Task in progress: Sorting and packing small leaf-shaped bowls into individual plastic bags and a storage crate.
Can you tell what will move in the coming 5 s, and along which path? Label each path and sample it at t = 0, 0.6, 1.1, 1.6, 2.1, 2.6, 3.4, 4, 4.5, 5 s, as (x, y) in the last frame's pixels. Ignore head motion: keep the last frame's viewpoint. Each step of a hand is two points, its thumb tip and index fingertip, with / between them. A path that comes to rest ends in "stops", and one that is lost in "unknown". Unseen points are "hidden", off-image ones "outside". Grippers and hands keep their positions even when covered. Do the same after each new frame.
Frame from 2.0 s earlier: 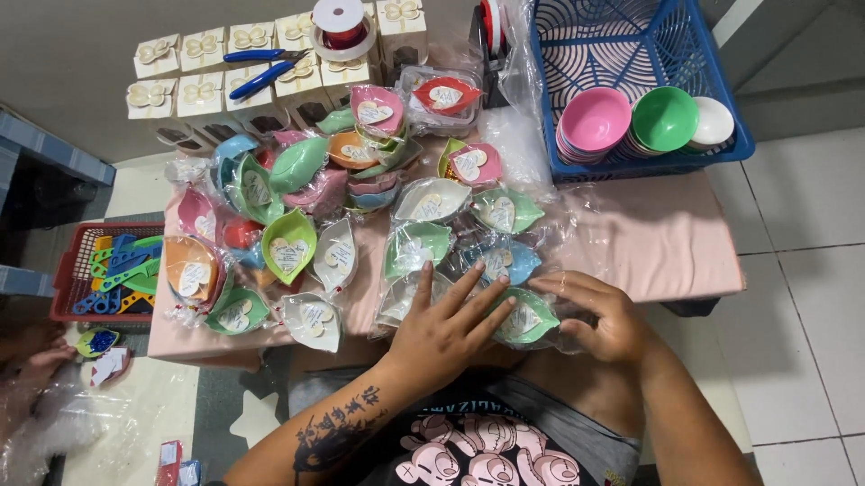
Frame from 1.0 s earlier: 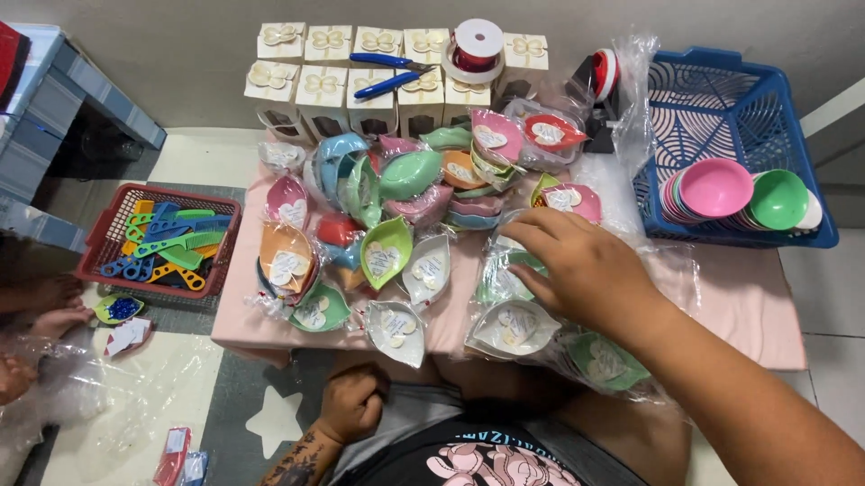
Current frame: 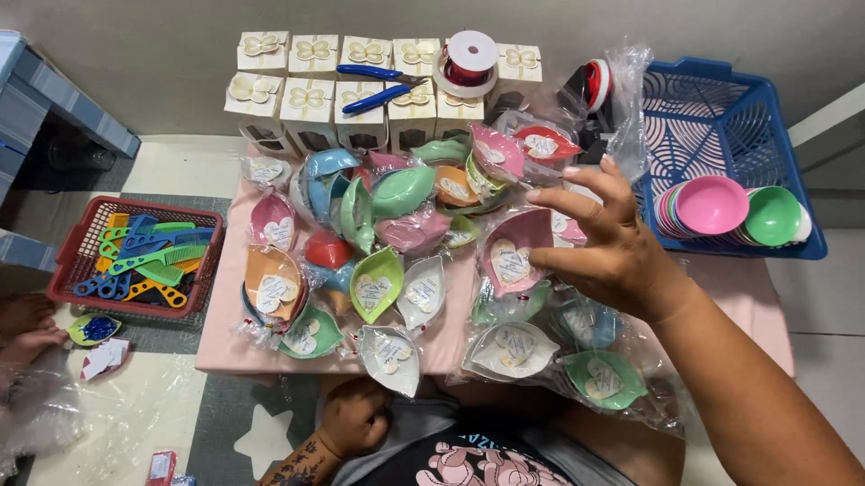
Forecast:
pink leaf-shaped bowl: (518, 251) (553, 334) (566, 378) (630, 414) (722, 340) (649, 323) (580, 311) (593, 313) (603, 315) (603, 315)
blue leaf-shaped bowl: hidden hidden (529, 365) (597, 416) (548, 342) (552, 331) (547, 329) (670, 382) (710, 368) (716, 362)
left hand: (382, 413)/(387, 403) (454, 474)/(473, 453) (555, 385)/(547, 326) (655, 468)/(612, 374) (556, 344)/(544, 302) (557, 328)/(544, 289) (557, 326)/(543, 288) (708, 415)/(673, 335) (581, 453)/(578, 414) (595, 408)/(581, 406)
right hand: (538, 267)/(535, 260) (574, 345)/(583, 345) (616, 436)/(596, 390) (663, 461)/(632, 426) (731, 373)/(726, 358) (671, 348)/(658, 342) (621, 351)/(592, 332) (679, 426)/(670, 393) (733, 405)/(734, 388) (743, 392)/(733, 377)

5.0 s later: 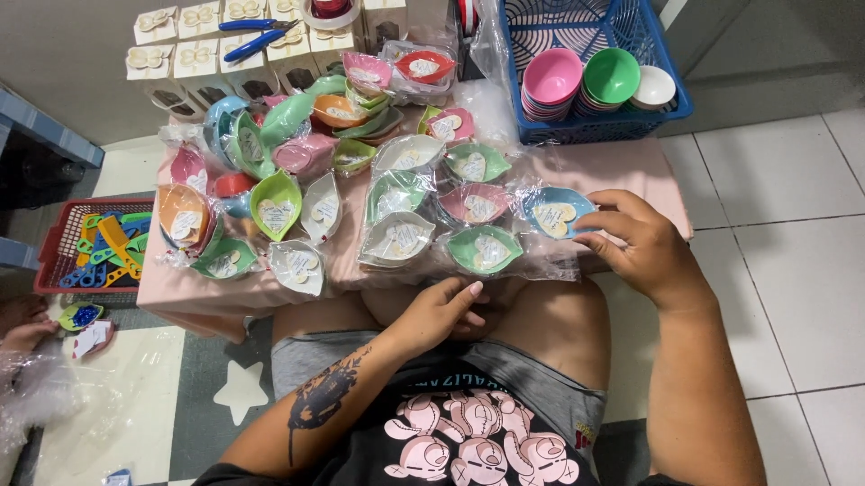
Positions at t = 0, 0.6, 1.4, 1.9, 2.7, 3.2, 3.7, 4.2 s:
blue leaf-shaped bowl: (557, 213) (545, 231) (516, 249) (490, 249) (472, 258) (482, 241) (491, 259) (491, 259)
left hand: (478, 286)/(479, 296) (489, 317)/(488, 302) (522, 216)/(528, 213) (553, 211)/(555, 203) (466, 300)/(469, 294) (484, 247)/(503, 270) (495, 208)/(469, 151) (491, 215)/(463, 167)
right hand: (581, 234)/(575, 225) (577, 258)/(574, 243) (546, 261)/(546, 220) (532, 269)/(534, 241) (507, 269)/(506, 249) (511, 250)/(506, 228) (518, 209)/(526, 184) (509, 195)/(512, 162)

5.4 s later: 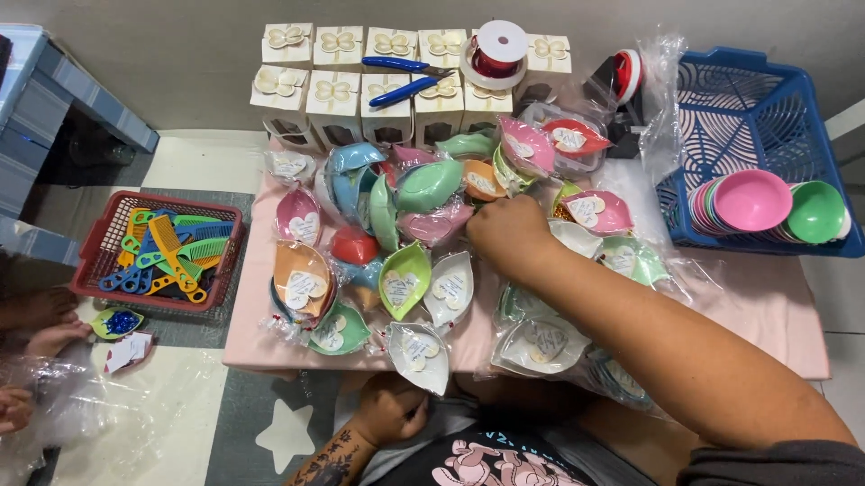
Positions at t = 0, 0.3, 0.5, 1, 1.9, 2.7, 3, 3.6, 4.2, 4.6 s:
nested lime and orange leaf bowls: hidden hidden (472, 204) (495, 218) (546, 345) (540, 310) (641, 187) (633, 188) stops
orange leaf-shaped bowl: (482, 180) (482, 180) (482, 180) (482, 180) (482, 180) (482, 180) (482, 180) (482, 180) (476, 175) (575, 123)
green leaf-shaped bowl: hidden hidden hidden hidden hidden (493, 208) (493, 208) (493, 208) (482, 197) (557, 160)
left hand: (425, 401)/(423, 399) (422, 404)/(424, 396) (420, 405)/(425, 395) (428, 403)/(425, 402) (513, 326)/(542, 290) (530, 384)/(506, 285) (458, 468)/(455, 481) (413, 423)/(411, 446) (409, 420)/(404, 446) (404, 448)/(413, 446)
right hand: (486, 241)/(491, 237) (474, 226)/(477, 227) (479, 224)/(482, 214) (537, 227)/(520, 205) (577, 335)/(579, 350) (550, 352)/(536, 308) (626, 215)/(654, 194) (526, 200)/(528, 151) (497, 213)/(486, 158) (550, 180)/(561, 146)

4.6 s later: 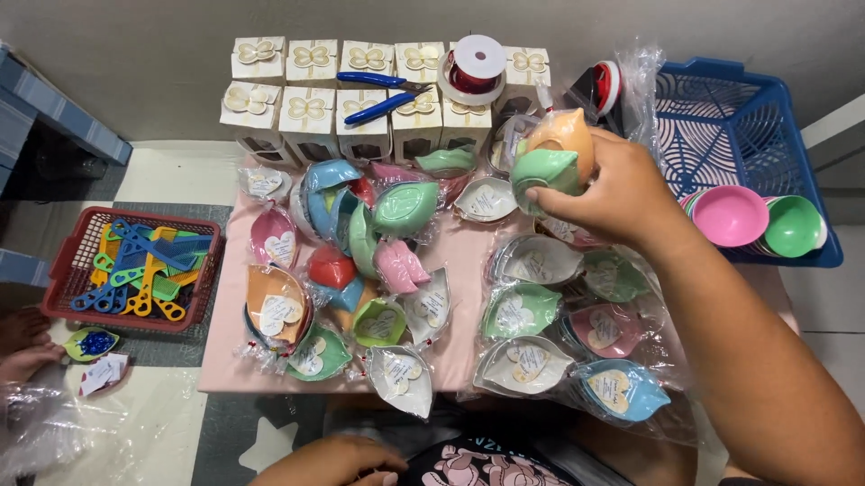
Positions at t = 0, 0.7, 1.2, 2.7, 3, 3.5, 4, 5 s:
nested pink and lime leaf bowls: hidden hidden (524, 257) (570, 196) stops
orange leaf-shaped bowl: (562, 142) (521, 270) (460, 267) (507, 272) (519, 284) (431, 299) (390, 301) (414, 304)
green leaf-shaped bowl: (545, 178) (485, 290) (424, 275) (444, 285) (447, 294) (399, 300) (353, 301) (384, 295)
white leaf-shaped bowl: (487, 200) (487, 200) (487, 200) (487, 200) (487, 200) (487, 200) (474, 201) (465, 276)
left hand: (391, 477)/(401, 473) (520, 322)/(488, 240) (448, 311)/(456, 239) (413, 263)/(451, 242) (406, 287)/(437, 247) (444, 303)/(417, 252) (397, 314)/(378, 259) (429, 311)/(413, 251)
right hand: (538, 200)/(549, 164) (525, 342)/(525, 279) (544, 335)/(497, 306) (542, 292)/(544, 290) (541, 309)/(543, 327) (478, 398)/(468, 331) (485, 223)/(474, 180) (477, 297)/(441, 281)

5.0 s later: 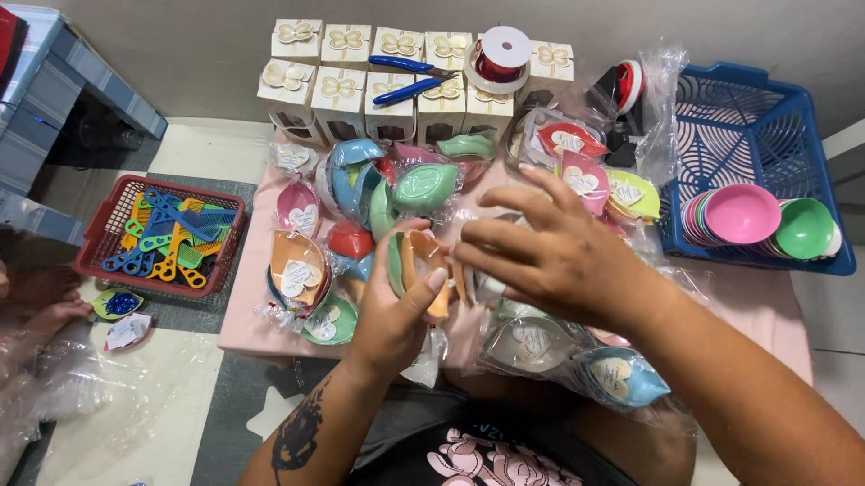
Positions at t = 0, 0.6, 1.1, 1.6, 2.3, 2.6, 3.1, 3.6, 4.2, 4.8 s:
orange leaf-shaped bowl: (424, 274) (453, 273) (452, 269) (445, 275) (438, 272) (437, 274) (430, 277) (432, 284) (481, 299) (473, 304)
green leaf-shaped bowl: (396, 265) (441, 271) (434, 272) (429, 279) (427, 273) (426, 275) (414, 282) (419, 286) (466, 300) (463, 302)
white leaf-shaped bowl: (476, 250) (534, 271) (531, 280) (513, 321) (521, 293) (521, 297) (502, 279) (495, 304) (545, 326) (717, 329)
orange leaf-shaped bowl: (457, 274) (481, 297) (485, 281) (469, 280) (466, 288) (467, 290) (455, 279) (457, 277) (499, 303) (499, 321)
left hand: (439, 280)/(426, 224) (463, 286)/(472, 241) (464, 289)/(465, 249) (466, 313)/(460, 242) (455, 289)/(458, 248) (457, 293)/(456, 249) (463, 302)/(432, 247) (460, 312)/(442, 249) (514, 335)/(483, 261) (503, 336)/(486, 269)
right hand: (486, 272)/(453, 252) (512, 296)/(532, 230) (508, 302)/(527, 253) (480, 351)/(510, 277) (536, 271)/(548, 259) (538, 271)/(553, 265) (534, 278)/(554, 218) (519, 300)/(524, 285) (566, 304)/(566, 334) (748, 341)/(758, 358)

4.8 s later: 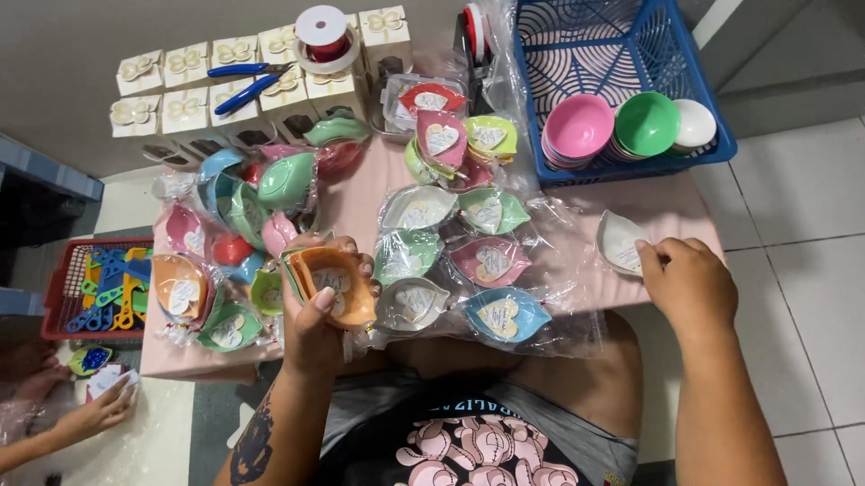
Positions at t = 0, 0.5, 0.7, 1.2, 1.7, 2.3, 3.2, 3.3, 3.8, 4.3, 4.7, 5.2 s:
orange leaf-shaped bowl: (301, 277) (199, 316) (176, 323) (157, 320) (171, 317) (247, 269) (260, 290) (253, 291) (276, 282) (263, 317) (278, 278) hidden
green leaf-shaped bowl: (289, 277) (188, 318) (162, 321) (145, 317) (160, 315) (235, 270) (251, 292) (245, 293) (268, 285) (249, 319) (265, 289) hidden
orange leaf-shaped bowl: (335, 286) (239, 320) (212, 328) (187, 325) (201, 323) (280, 275) (272, 286) (264, 288) (286, 279) (274, 311) (289, 271) hidden
green leaf-shaped bowl: (335, 132) (335, 132) (335, 132) (314, 145) (316, 159) (321, 185) (302, 290) (302, 291) (329, 290) (298, 299) (309, 260) hidden
red leaf-shaped bowl: (339, 157) (339, 157) (339, 157) (335, 151) (331, 146) (312, 238) (310, 344) (320, 322) (338, 297) (307, 302) (309, 253) (320, 137)
left hand: (331, 299)/(319, 241) (229, 338)/(222, 273) (205, 343)/(202, 282) (176, 342)/(190, 283) (191, 337)/(205, 278) (262, 277)/(264, 238) (294, 314)/(276, 245) (282, 312)/(274, 243) (282, 305)/(304, 246) (328, 333)/(273, 273) (200, 335)/(214, 227) (166, 334)/(130, 283)
right hand: (645, 248)/(661, 262) (467, 181)/(459, 160) (354, 171)/(322, 140) (326, 153)/(307, 125) (353, 156)/(352, 137) (346, 198)/(339, 208) (317, 327)/(333, 313) (323, 317)/(332, 308) (355, 294)/(347, 293) (277, 358)/(300, 299) (279, 322)/(301, 246) (345, 178)/(340, 126)

